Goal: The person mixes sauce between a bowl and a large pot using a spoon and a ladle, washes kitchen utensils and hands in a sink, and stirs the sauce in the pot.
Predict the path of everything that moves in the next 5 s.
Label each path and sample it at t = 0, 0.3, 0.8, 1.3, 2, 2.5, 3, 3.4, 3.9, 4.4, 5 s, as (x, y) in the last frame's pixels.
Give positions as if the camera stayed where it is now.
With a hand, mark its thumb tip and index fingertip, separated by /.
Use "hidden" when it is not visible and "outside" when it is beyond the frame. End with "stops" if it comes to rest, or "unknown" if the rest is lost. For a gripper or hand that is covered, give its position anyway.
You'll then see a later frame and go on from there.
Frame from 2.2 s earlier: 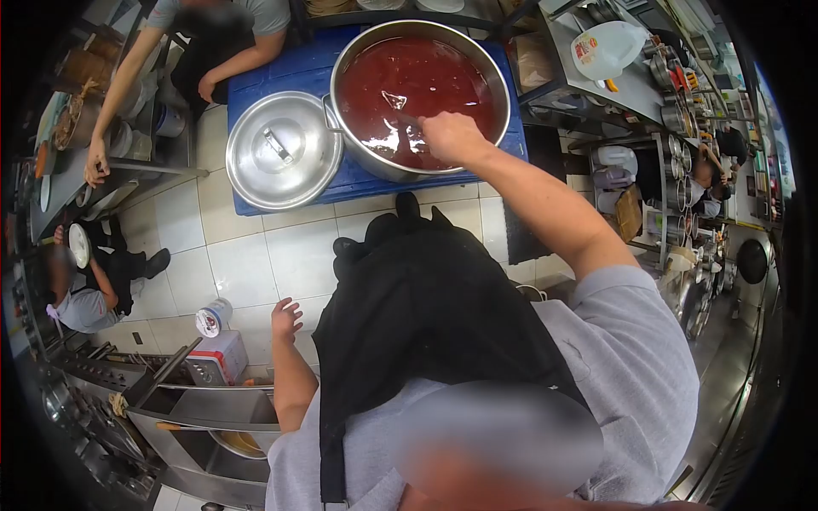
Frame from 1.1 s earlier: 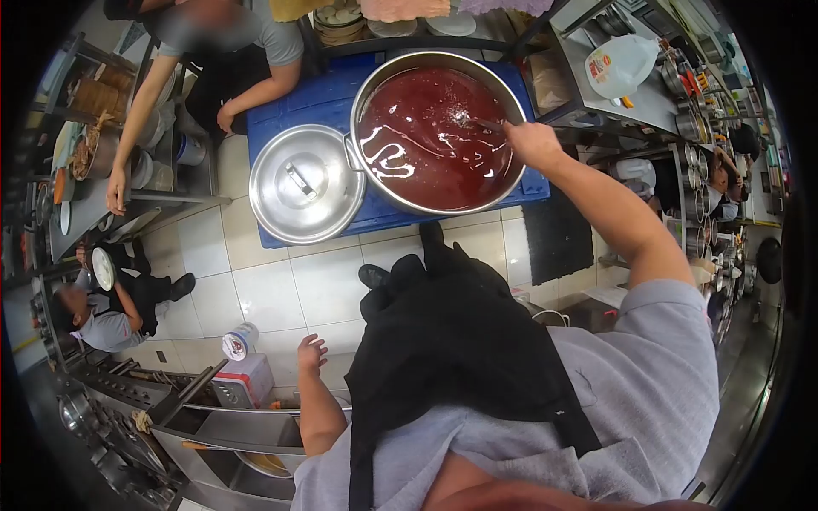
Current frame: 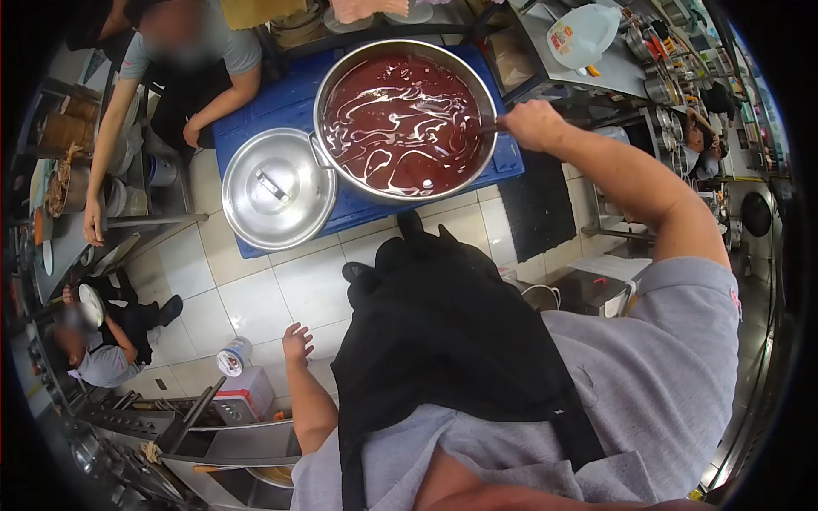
long-handled metal stirring spoon: (483, 129) (453, 103) (396, 145) (479, 137) (384, 113) (462, 168) (449, 92) (395, 144) (469, 121) (430, 76) (482, 116)
left hand: (303, 337)/(299, 324) (304, 342)/(299, 330) (303, 326)/(301, 317) (314, 350)/(310, 337) (305, 339)/(301, 325) (312, 343)/(307, 328) (305, 353)/(300, 341) (307, 338)/(303, 328) (314, 358)/(310, 347) (312, 346)/(307, 335) (319, 345)/(314, 335)
right hand: (520, 133)/(515, 129) (481, 111)/(480, 110) (430, 162)/(428, 160) (520, 135)/(520, 134) (402, 117)/(404, 114) (497, 168)/(494, 167) (472, 97)/(475, 98) (422, 161)/(426, 159) (499, 110)/(499, 106) (450, 76)/(451, 74) (507, 119)/(505, 114)

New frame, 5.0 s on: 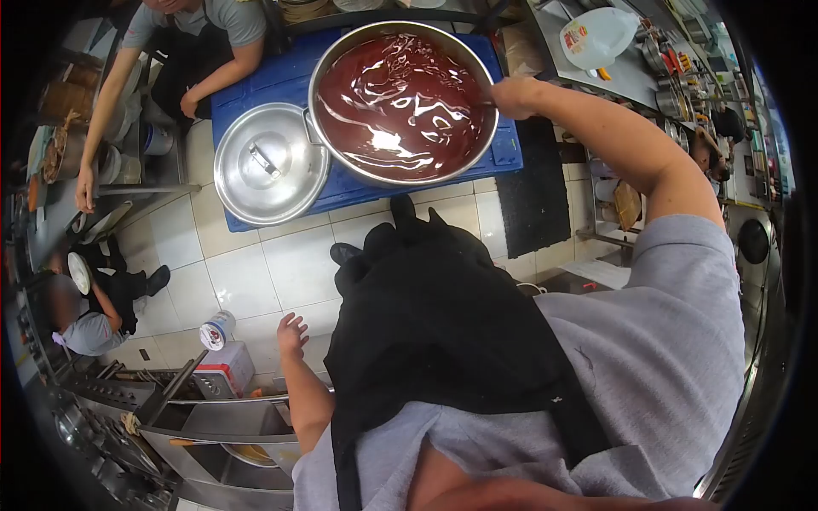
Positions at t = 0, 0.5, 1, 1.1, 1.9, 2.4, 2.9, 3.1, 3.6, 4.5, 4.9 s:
long-handled metal stirring spoon: (482, 103) (462, 154) (448, 157) (445, 152) (456, 73) (447, 80) (475, 118) (466, 145) (441, 158) (458, 64) (448, 68)
left hand: (298, 324)/(293, 313) (313, 342)/(309, 332) (283, 319)/(280, 308) (282, 312)/(280, 299) (295, 328)/(291, 316) (295, 337)/(291, 323) (299, 345)/(294, 338) (311, 356)/(307, 346) (279, 314)/(274, 304) (287, 306)/(285, 293) (306, 334)/(301, 318)
right hand: (507, 109)/(506, 105) (485, 159)/(483, 159) (515, 180)/(504, 178) (522, 182)/(510, 179) (533, 110)/(526, 87) (475, 90)/(467, 76) (515, 125)/(505, 121) (499, 146)/(489, 143) (497, 174)/(484, 170) (546, 110)/(531, 80) (495, 82)/(476, 64)

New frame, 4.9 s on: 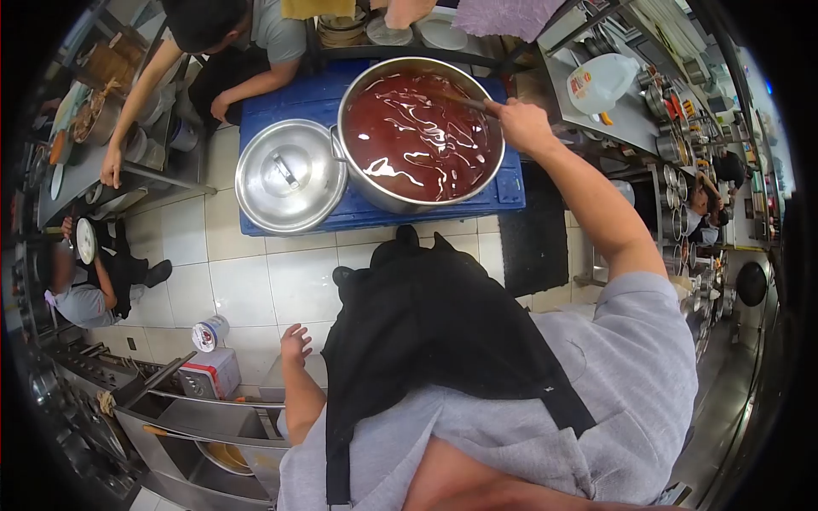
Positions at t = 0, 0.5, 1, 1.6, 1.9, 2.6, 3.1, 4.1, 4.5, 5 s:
long-handled metal stirring spoon: (463, 101) (468, 142) (448, 192) (393, 143) (443, 123) (470, 177) (452, 143) (445, 100) (455, 123) (455, 176)
left hand: (301, 340)/(299, 324) (284, 331)/(283, 323) (285, 338)/(285, 326) (291, 304)/(292, 295) (288, 314)/(290, 304) (318, 343)/(318, 331) (298, 321)/(297, 312) (288, 329)/(291, 316) (280, 323)/(280, 315) (284, 329)/(284, 319)
right hand: (501, 116)/(486, 100) (486, 153)/(489, 154) (486, 203)/(470, 193) (421, 151)/(418, 141) (467, 136)/(468, 133) (484, 187)/(480, 185) (523, 174)/(509, 166) (501, 129)/(487, 108) (478, 134)/(480, 134) (495, 183)/(489, 180)

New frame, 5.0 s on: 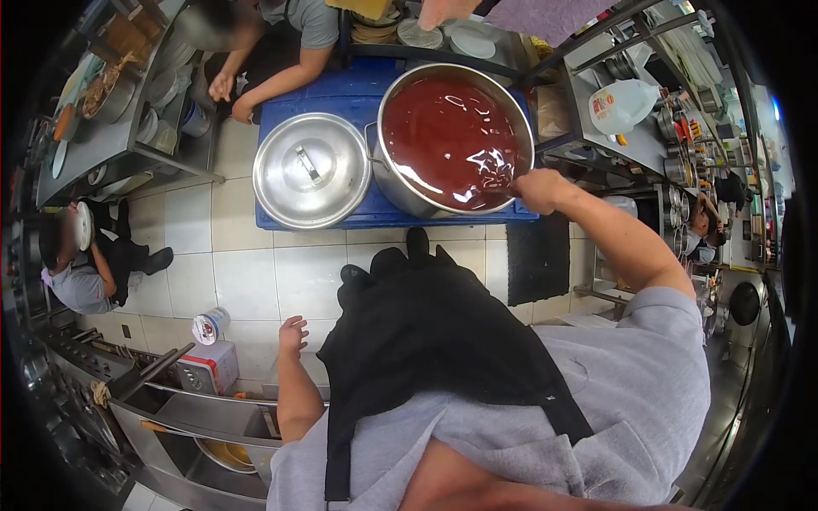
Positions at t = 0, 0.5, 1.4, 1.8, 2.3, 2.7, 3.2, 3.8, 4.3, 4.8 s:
long-handled metal stirring spoon: (496, 189) (451, 168) (493, 203) (461, 188) (489, 138) (513, 184) (461, 192) (499, 148) (502, 195) (463, 132)
left hand: (301, 329)/(301, 318) (303, 309)/(304, 301) (312, 333)/(314, 323) (302, 300)/(302, 288) (315, 324)/(317, 315) (307, 326)/(307, 316) (301, 314)/(304, 301) (304, 318)/(306, 304) (310, 331)/(310, 317) (301, 336)/(300, 324)
right hand: (533, 200)/(526, 196) (485, 188)/(468, 171) (533, 216)/(527, 211) (496, 209)/(483, 191) (508, 152)/(505, 144) (538, 197)/(537, 193) (492, 212)/(484, 197) (518, 165)/(519, 164) (535, 211)/(531, 206) (489, 148)/(486, 144)

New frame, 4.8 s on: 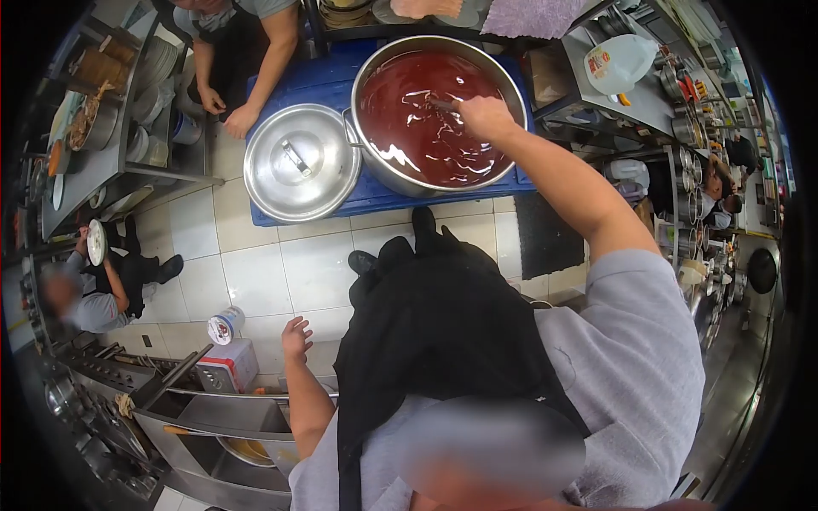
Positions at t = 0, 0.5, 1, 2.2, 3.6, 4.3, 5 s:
long-handled metal stirring spoon: (441, 105) (510, 128) (454, 150) (457, 98) (449, 173) (489, 116) (475, 163)
left hand: (303, 330)/(302, 317) (312, 338)/(310, 324) (322, 335)/(321, 324) (311, 312)/(310, 303) (308, 312)/(310, 299) (315, 290)/(317, 279) (319, 300)/(322, 292)
right hand: (470, 118)/(468, 114) (531, 128)/(533, 128) (474, 148)/(475, 156) (485, 113)/(483, 110) (494, 190)/(481, 182) (513, 133)/(508, 126) (516, 181)/(502, 167)

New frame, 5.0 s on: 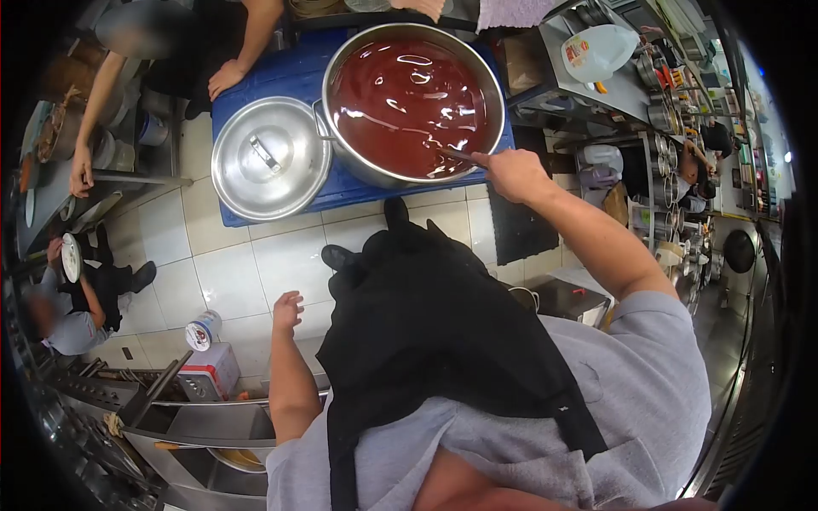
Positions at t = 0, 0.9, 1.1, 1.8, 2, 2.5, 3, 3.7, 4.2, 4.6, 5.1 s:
long-handled metal stirring spoon: (454, 155) (399, 123) (399, 138) (480, 152) (490, 123) (446, 86) (427, 150) (464, 80) (430, 147) (494, 117) (431, 94)
left hand: (296, 301)/(298, 292) (294, 332)/(293, 323) (291, 319)/(292, 307) (289, 305)/(290, 293) (289, 311)/(290, 298) (296, 319)/(297, 310) (286, 293)/(285, 280) (291, 330)/(290, 317) (293, 239)/(296, 219) (302, 248)/(309, 230) (294, 264)/(296, 250)
right hand: (497, 172)/(482, 158) (431, 140)/(430, 138) (437, 156)/(433, 154) (512, 156)/(510, 152) (525, 127)/(526, 122) (468, 95)/(469, 97) (468, 164)/(468, 160) (491, 87)/(492, 84) (465, 165)/(462, 157) (530, 114)/(531, 112) (454, 104)/(454, 105)

